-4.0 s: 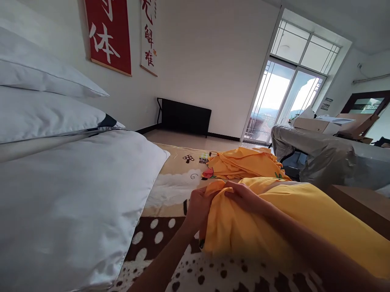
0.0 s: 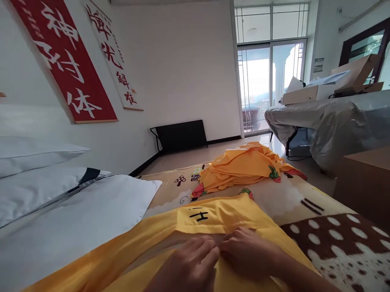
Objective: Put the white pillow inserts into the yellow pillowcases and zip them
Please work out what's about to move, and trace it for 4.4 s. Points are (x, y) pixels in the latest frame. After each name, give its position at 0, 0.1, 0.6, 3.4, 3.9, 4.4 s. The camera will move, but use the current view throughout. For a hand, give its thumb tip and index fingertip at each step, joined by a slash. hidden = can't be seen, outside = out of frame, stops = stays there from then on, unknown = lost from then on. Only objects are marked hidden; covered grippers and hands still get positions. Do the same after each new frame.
yellow pillowcase: (183, 231) (183, 227) (181, 251) (195, 232) stops
white pillow insert: (168, 248) (169, 241) (193, 237) hidden (158, 281) (155, 285)
left hand: (204, 265)/(218, 260) (219, 262)/(226, 263) (241, 247)/(239, 246) unknown
right hand: (228, 257)/(229, 264) (233, 254)/(233, 262) (244, 205)/(241, 205) (257, 202)/(248, 190) (256, 199)/(246, 194) (256, 200)/(246, 195)

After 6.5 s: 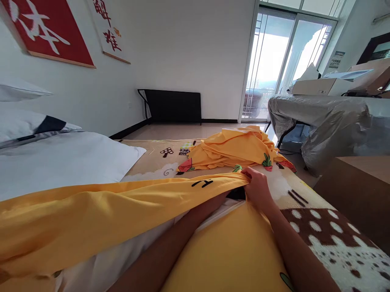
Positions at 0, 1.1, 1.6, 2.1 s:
right hand: (247, 184)/(239, 177) (246, 184)/(238, 177) (243, 189)/(231, 182) (245, 185)/(236, 178)

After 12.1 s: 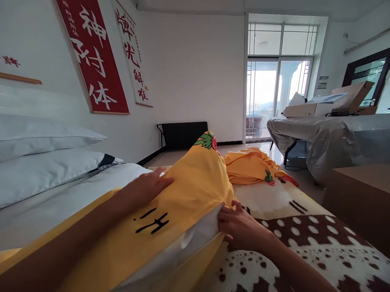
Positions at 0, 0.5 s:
white pillow insert: (186, 247) (184, 265)
left hand: (170, 178)/(172, 175) (227, 232)/(227, 233)
right hand: (225, 239)/(224, 236) (240, 239)/(241, 242)

